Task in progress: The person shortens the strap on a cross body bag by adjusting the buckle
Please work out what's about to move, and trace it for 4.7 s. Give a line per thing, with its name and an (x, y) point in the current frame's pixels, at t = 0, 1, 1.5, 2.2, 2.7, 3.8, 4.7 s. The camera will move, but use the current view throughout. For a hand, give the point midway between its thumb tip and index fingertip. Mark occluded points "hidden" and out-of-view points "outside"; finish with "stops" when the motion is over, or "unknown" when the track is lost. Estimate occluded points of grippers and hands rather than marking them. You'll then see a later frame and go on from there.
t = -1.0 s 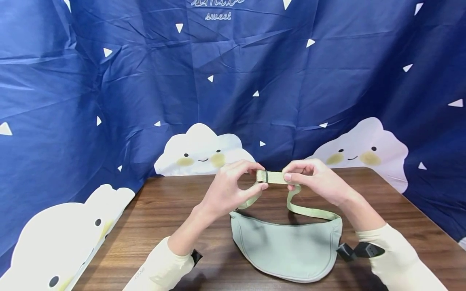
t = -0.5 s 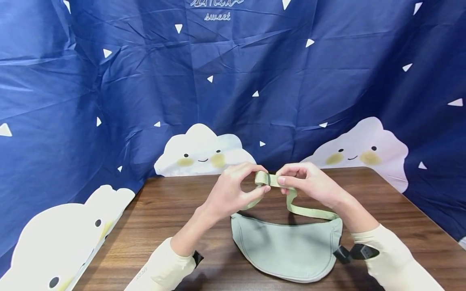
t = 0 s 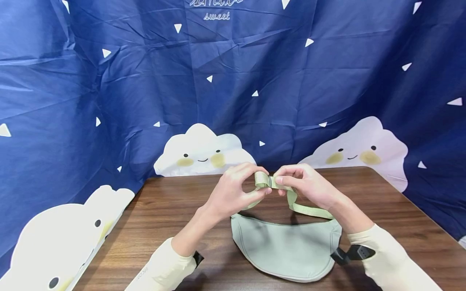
right hand: (280, 184) (293, 170) (301, 166) (278, 182) (280, 184) (285, 179) (280, 185)

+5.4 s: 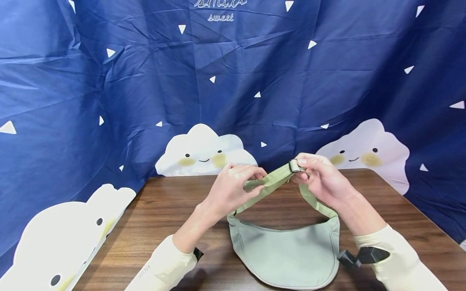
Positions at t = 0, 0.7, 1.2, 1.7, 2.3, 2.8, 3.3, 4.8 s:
left hand: (268, 183) (277, 179) (276, 181) (275, 181) (279, 183) (278, 182) (280, 185) (277, 180)
right hand: (303, 167) (281, 180) (284, 181) (284, 181) (281, 183) (283, 184) (282, 188) (288, 179)

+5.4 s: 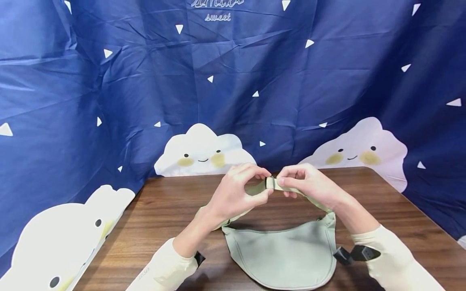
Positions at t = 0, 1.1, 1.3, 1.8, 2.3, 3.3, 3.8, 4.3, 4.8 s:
light green crossbody bag: (280, 254) (277, 255) (276, 255) (274, 256) (273, 256) (272, 257) (276, 257) (285, 257) (273, 256)
left hand: (274, 184) (272, 184) (271, 183) (272, 184) (274, 187) (274, 179) (271, 185) (263, 182) (276, 181)
right hand: (283, 186) (283, 185) (286, 184) (284, 184) (282, 188) (284, 179) (301, 168) (299, 168) (280, 183)

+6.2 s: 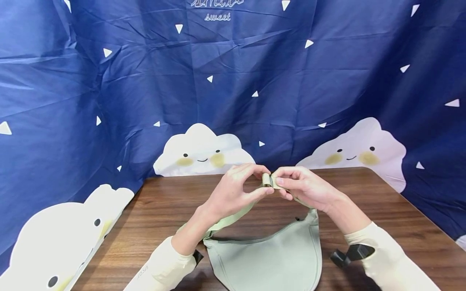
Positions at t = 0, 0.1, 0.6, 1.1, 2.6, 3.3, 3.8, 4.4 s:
light green crossbody bag: (267, 259) (266, 259) (266, 260) (267, 259) (260, 257) (263, 260) (269, 255) (282, 245)
left hand: (276, 184) (276, 184) (273, 182) (273, 185) (275, 187) (276, 186) (272, 188) (268, 189)

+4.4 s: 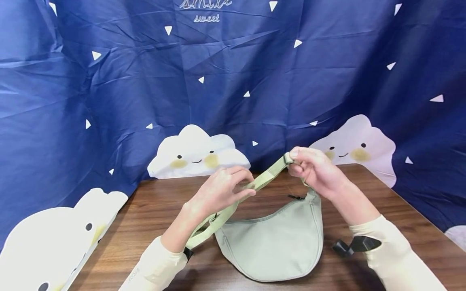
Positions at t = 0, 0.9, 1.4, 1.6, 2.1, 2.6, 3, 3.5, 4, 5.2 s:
light green crossbody bag: (272, 242) (249, 254) (249, 255) (247, 255) (247, 255) (246, 254) (248, 255) (261, 250) (257, 251) (247, 252)
left hand: (259, 188) (263, 183) (265, 182) (264, 181) (264, 182) (267, 185) (268, 183) (264, 190) (270, 183) (263, 185)
right hand: (295, 161) (275, 184) (270, 182) (274, 184) (273, 184) (271, 185) (274, 184) (290, 173) (275, 181) (272, 186)

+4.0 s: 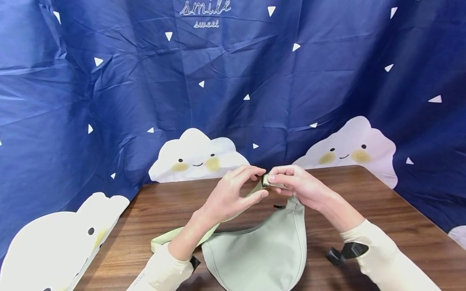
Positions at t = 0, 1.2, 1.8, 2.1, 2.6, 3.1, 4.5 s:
light green crossbody bag: (258, 253) (249, 253) (247, 254) (247, 253) (243, 251) (241, 249) (249, 250)
left hand: (270, 184) (263, 187) (264, 186) (265, 189) (258, 181) (263, 185) (255, 189)

